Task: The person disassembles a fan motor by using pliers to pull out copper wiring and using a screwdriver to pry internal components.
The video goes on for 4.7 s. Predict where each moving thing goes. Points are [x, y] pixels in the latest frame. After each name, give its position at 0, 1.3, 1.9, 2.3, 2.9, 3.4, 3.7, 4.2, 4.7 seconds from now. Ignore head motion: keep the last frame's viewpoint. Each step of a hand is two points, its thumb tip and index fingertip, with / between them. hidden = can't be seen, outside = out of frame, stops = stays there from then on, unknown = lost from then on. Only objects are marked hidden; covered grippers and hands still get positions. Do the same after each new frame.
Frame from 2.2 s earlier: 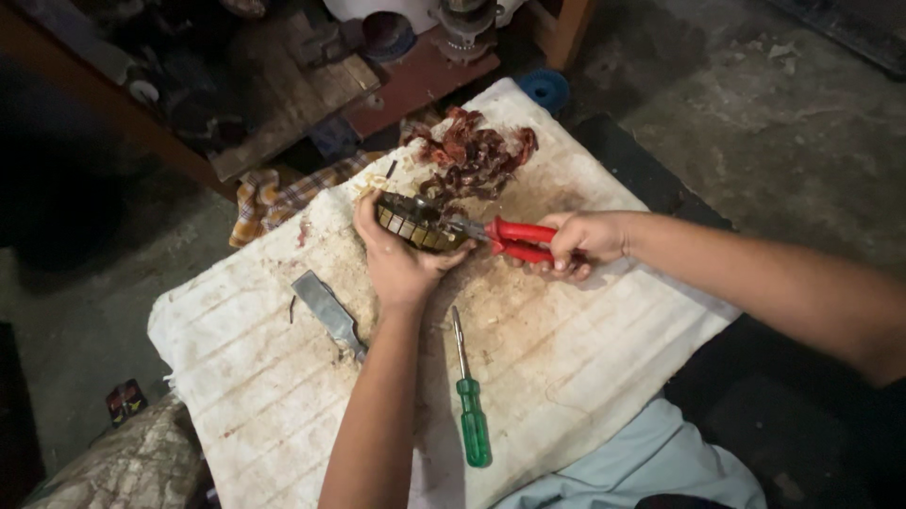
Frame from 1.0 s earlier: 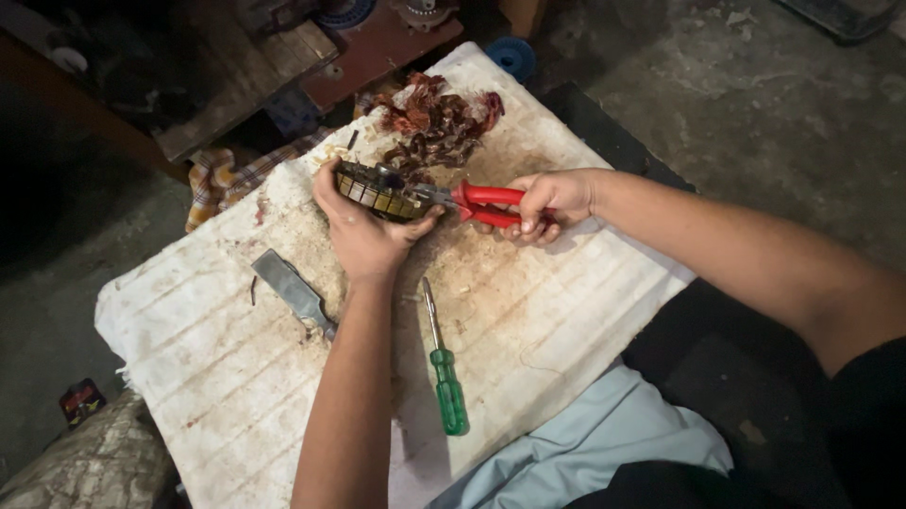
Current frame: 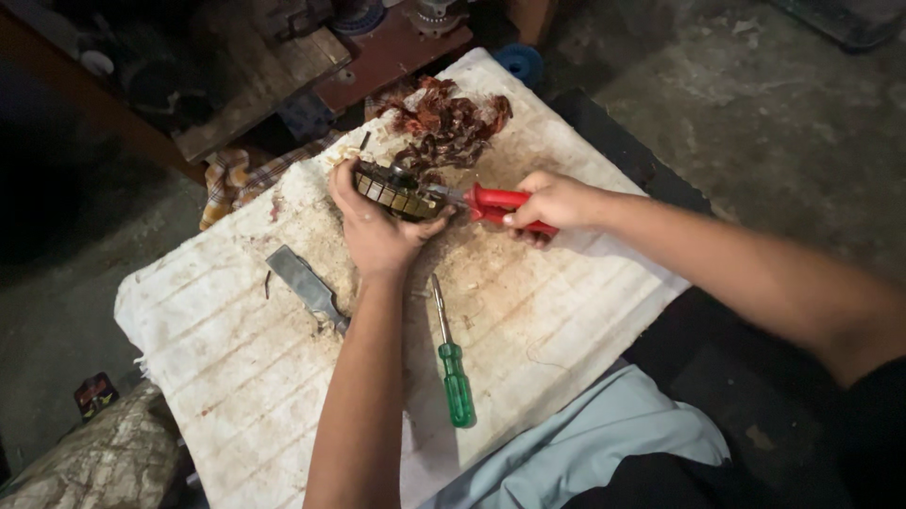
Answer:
round metal fan motor stator: [398, 191] [399, 192] [389, 186] [398, 183] [402, 187] [391, 184] [389, 186] [395, 181] [364, 179]
red-handled cutting pliers: [490, 204] [490, 199] [478, 229] [431, 141] [495, 129] [500, 138] [518, 121] [508, 123] [505, 134]
left hand: [452, 217]/[349, 159] [449, 214]/[356, 160] [445, 214]/[342, 157] [420, 192]/[376, 160] [450, 213]/[349, 148] [336, 197]/[309, 164] [327, 186]/[327, 159] [447, 198]/[339, 148] [395, 166]/[321, 151]
right hand: [507, 222]/[500, 223] [502, 221]/[504, 228] [504, 231]/[485, 258] [474, 183]/[462, 202] [499, 150]/[488, 108] [524, 145]/[515, 128] [536, 133]/[528, 125] [526, 133]/[522, 129] [525, 143]/[516, 137]

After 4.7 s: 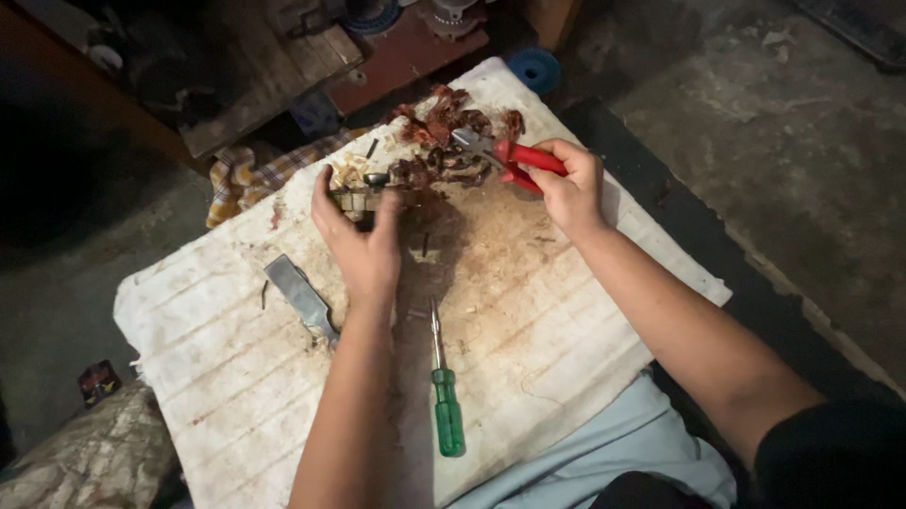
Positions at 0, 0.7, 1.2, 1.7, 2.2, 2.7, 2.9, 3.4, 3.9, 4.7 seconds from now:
round metal fan motor stator: [362, 201] [375, 205] [377, 204] [373, 201] [364, 205] [363, 212] [368, 209] [371, 202] [370, 225] [364, 221]
red-handled cutting pliers: [511, 157] [497, 174] [487, 198] [536, 149] [548, 149] [534, 178] [530, 188] [545, 166] [549, 164] [464, 212]
left hand: [395, 190]/[319, 170] [410, 215]/[317, 179] [443, 227]/[321, 187] [359, 202]/[315, 178] [384, 207]/[331, 180] [356, 242]/[318, 176] [367, 240]/[320, 175] [374, 167]/[270, 162] [342, 183]/[310, 158] [317, 234]/[293, 200]
right hand: [531, 167]/[523, 161] [521, 184]/[517, 174] [515, 211]/[515, 198] [520, 175]/[527, 157] [518, 200]/[529, 185] [510, 213]/[506, 211] [514, 222]/[499, 224] [516, 207]/[503, 206] [520, 207]/[508, 203] [470, 246]/[479, 231]

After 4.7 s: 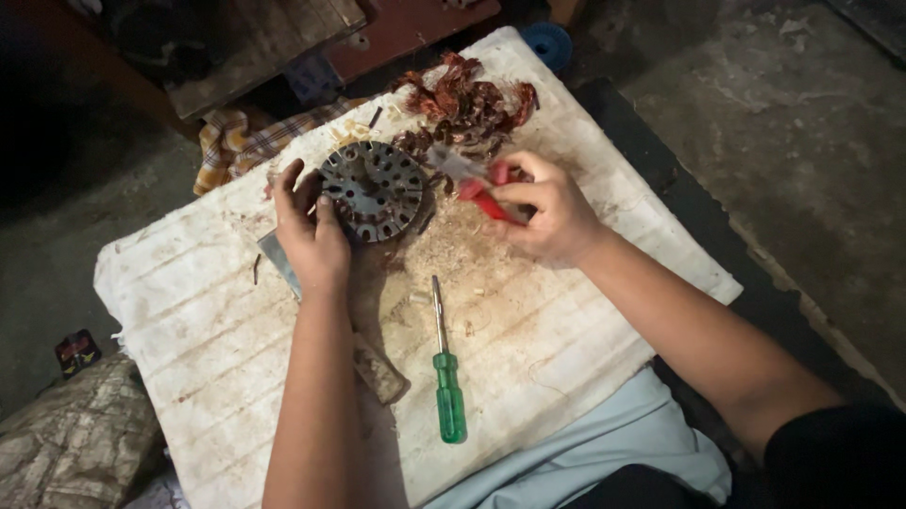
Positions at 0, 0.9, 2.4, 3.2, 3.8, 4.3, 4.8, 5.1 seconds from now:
red-handled cutting pliers: [478, 187] [481, 198] [439, 201] [448, 207] stops
left hand: [321, 202]/[297, 164] [335, 187]/[318, 162] [338, 188]/[318, 173] [354, 190]/[314, 166] stops
right hand: [483, 223]/[493, 207] [492, 204]/[482, 178] [413, 186]/[421, 160] [454, 242]/[463, 241] [490, 212]/[466, 173] [458, 243]/[466, 242] [454, 247]/[475, 242] [490, 228]/[480, 207]

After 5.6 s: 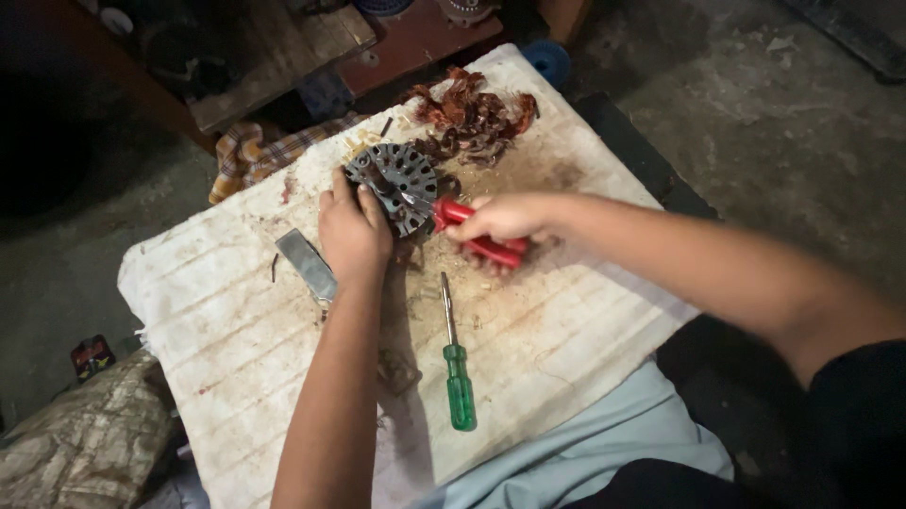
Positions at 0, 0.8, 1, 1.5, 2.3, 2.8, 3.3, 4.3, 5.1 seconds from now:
red-handled cutting pliers: [460, 222] [450, 230] [455, 224] [466, 207] [470, 199] [455, 218] [462, 237] [480, 197] [482, 208]
left hand: [362, 188]/[335, 166] [364, 187]/[336, 165] [362, 185]/[337, 163] [363, 181]/[336, 172] [361, 182]/[338, 192] [363, 185]/[335, 173] [359, 182]/[338, 193] [368, 187]/[343, 182] [366, 191]/[337, 166]
right hand: [453, 242]/[463, 251] [451, 220]/[432, 239] [466, 213]/[432, 224] [501, 234]/[424, 193] [496, 214]/[435, 179] [491, 236]/[431, 208] [474, 260]/[449, 238] [504, 224]/[476, 222] [495, 239]/[501, 231]

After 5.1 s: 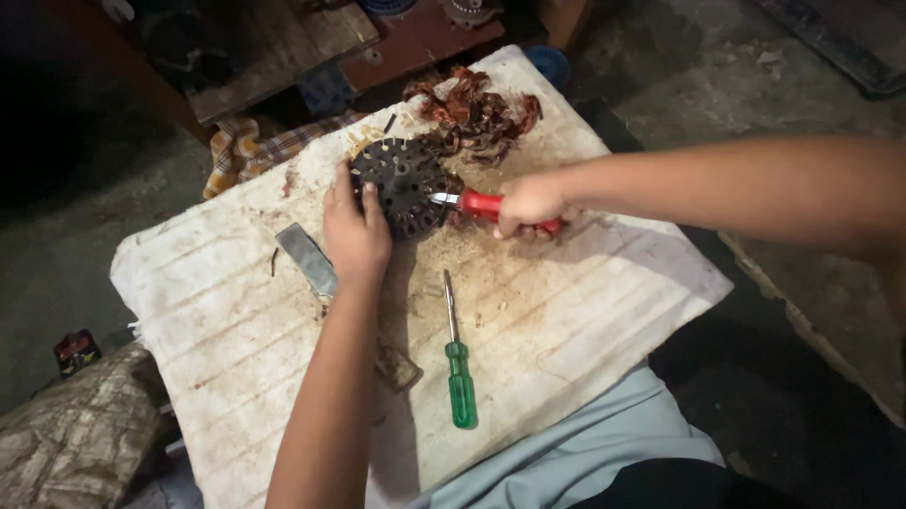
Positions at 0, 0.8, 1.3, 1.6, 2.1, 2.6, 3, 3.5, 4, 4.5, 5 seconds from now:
left hand: [369, 186]/[340, 161] [372, 182]/[343, 159] [374, 182]/[342, 160] [372, 182]/[343, 163] [367, 175]/[341, 169] stops
right hand: [497, 240]/[503, 231] [492, 222]/[505, 223] [485, 235]/[526, 228] [488, 235]/[524, 228] [491, 241]/[520, 240] [489, 240]/[525, 235] [486, 238]/[523, 233] [487, 238]/[525, 232] [486, 243]/[522, 231] [509, 228]/[516, 214] [521, 217]/[489, 225]

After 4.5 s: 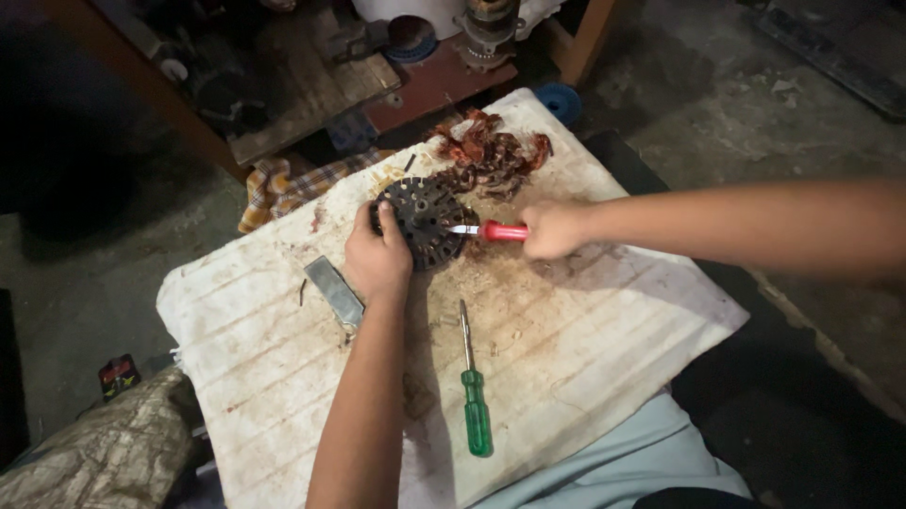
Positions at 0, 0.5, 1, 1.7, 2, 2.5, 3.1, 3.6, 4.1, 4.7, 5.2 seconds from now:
right hand: [525, 255]/[532, 241] [537, 244]/[506, 252] [496, 258]/[534, 250] [513, 272]/[544, 253] [517, 263]/[535, 243] [540, 244]/[522, 212] [534, 240]/[484, 224] [524, 231]/[523, 221] [505, 264]/[529, 252] [536, 255]/[525, 230] [523, 238]/[500, 246]

